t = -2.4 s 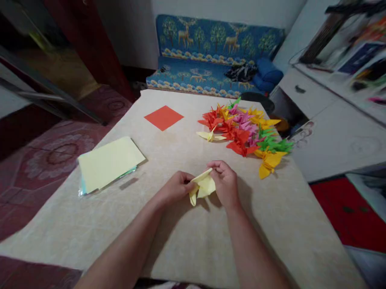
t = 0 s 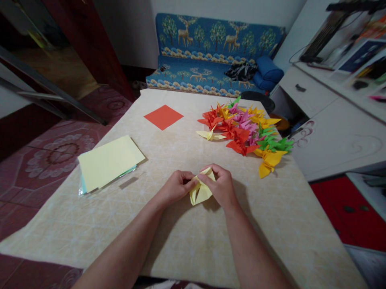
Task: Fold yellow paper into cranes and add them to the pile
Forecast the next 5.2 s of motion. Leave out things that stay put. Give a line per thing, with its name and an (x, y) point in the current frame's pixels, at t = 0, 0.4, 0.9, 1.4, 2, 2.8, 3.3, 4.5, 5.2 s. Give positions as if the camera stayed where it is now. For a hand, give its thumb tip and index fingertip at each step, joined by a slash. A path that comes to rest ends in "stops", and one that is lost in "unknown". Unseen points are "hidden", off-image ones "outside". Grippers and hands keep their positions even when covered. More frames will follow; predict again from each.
left hand: (201, 182)/(197, 190) (202, 181)/(201, 187) (198, 172)/(193, 188) (200, 174)/(196, 186) (199, 179)/(198, 187) (200, 179)/(195, 189) (201, 179)/(198, 189) (200, 176)/(195, 188) (200, 176)/(198, 184)
right hand: (201, 176)/(201, 174) (204, 174)/(202, 172) (205, 175)/(204, 175) (204, 176)/(203, 177) (199, 178)/(201, 172) (204, 175)/(203, 168) (210, 171)/(207, 171) (202, 170)/(206, 173) (210, 165)/(209, 168)

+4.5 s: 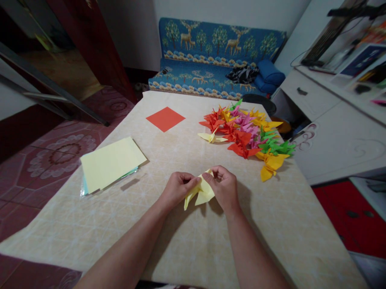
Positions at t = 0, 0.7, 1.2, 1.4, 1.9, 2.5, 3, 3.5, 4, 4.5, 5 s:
partly folded pale yellow paper: (200, 189) (203, 186) (197, 172) (195, 174) (195, 178) (189, 176) stops
left hand: (202, 179)/(196, 191) (202, 179)/(200, 186) (195, 171)/(192, 170) (198, 175)/(197, 164) (193, 182)/(201, 170) (197, 175)/(198, 170) (195, 174)/(196, 171) (197, 173)/(196, 174) (196, 174)/(196, 176) (194, 178)/(198, 177) (193, 178)/(196, 177)
right hand: (204, 172)/(207, 176) (212, 168)/(211, 171) (206, 172)/(207, 170) (204, 174)/(204, 172) (204, 179)/(199, 174) (200, 176)/(199, 175) stops

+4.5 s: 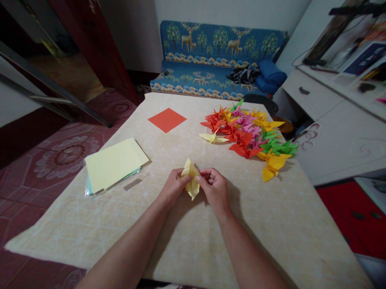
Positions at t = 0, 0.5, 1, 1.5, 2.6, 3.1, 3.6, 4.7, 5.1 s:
partly folded pale yellow paper: (191, 179) (191, 178) (191, 179) (192, 180) (193, 184) (196, 186) (197, 188) stops
left hand: (196, 178)/(199, 177) (195, 178)/(197, 177) (197, 179)/(200, 176) (197, 179)/(197, 181) (203, 181)/(197, 187) (205, 187)/(196, 193) (203, 191)/(198, 196) stops
right hand: (198, 176)/(200, 175) (200, 175)/(199, 173) (198, 176)/(199, 175) (200, 176)/(200, 177) (201, 175)/(200, 177) (204, 172)/(202, 177) stops

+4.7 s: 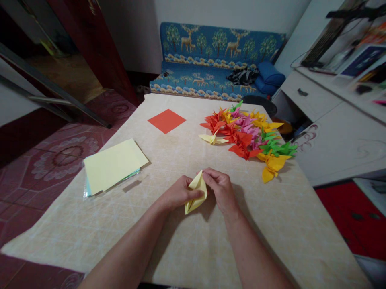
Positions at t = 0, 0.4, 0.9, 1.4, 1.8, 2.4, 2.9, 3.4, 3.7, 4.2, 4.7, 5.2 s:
partly folded pale yellow paper: (197, 192) (198, 192) (196, 193) (196, 194) (195, 196) (198, 196) (197, 192) (198, 198) (190, 176) (187, 171) stops
left hand: (203, 195)/(199, 199) (202, 196)/(199, 199) (203, 197)/(200, 200) (204, 197)/(200, 199) (205, 197)/(198, 199) (207, 196)/(200, 201) (209, 192)/(202, 199) (210, 197)/(202, 203) (199, 171)/(196, 176) (193, 169)/(193, 166) stops
right hand: (203, 175)/(197, 175) (205, 173)/(204, 178) (204, 174)/(201, 173) (203, 178)/(199, 176) (201, 180)/(197, 179) (207, 173)/(206, 181) (208, 171)/(204, 177) (207, 171)/(207, 185) (211, 169)/(209, 169) (198, 173)/(198, 179) (197, 174)/(199, 184) (196, 175)/(197, 183)

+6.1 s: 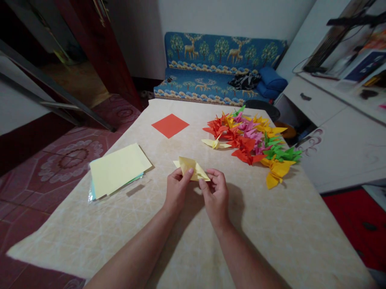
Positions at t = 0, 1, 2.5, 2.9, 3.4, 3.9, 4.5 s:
partly folded pale yellow paper: (191, 169) (192, 170) (198, 184) (198, 185) (199, 186) (199, 188) (198, 190)
left hand: (194, 170)/(196, 173) (199, 175)/(197, 172) (197, 173)/(200, 183) (199, 174)/(203, 184) (200, 175)/(201, 185) (203, 179)/(203, 188) (206, 184)/(203, 191)
right hand: (202, 180)/(207, 171) (206, 178)/(205, 180) (207, 179)/(206, 183) stops

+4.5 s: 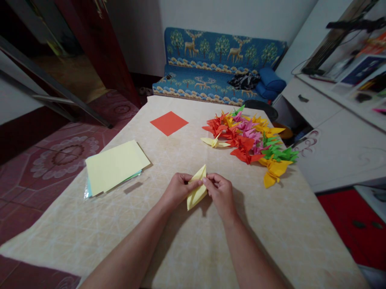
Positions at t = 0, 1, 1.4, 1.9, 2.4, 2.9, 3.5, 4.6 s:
partly folded pale yellow paper: (197, 188) (200, 195) (199, 195) (199, 197) stops
left hand: (205, 182)/(202, 189) (208, 190)/(205, 198) (208, 191)/(203, 198) (207, 192)/(202, 200) (209, 192)/(202, 200) stops
right hand: (204, 179)/(204, 182) (212, 175)/(209, 181) (207, 180)/(204, 175) (209, 179)/(206, 178) (210, 177)/(209, 176) (212, 180)/(208, 181) (208, 179)/(208, 179) (207, 178)/(214, 167)

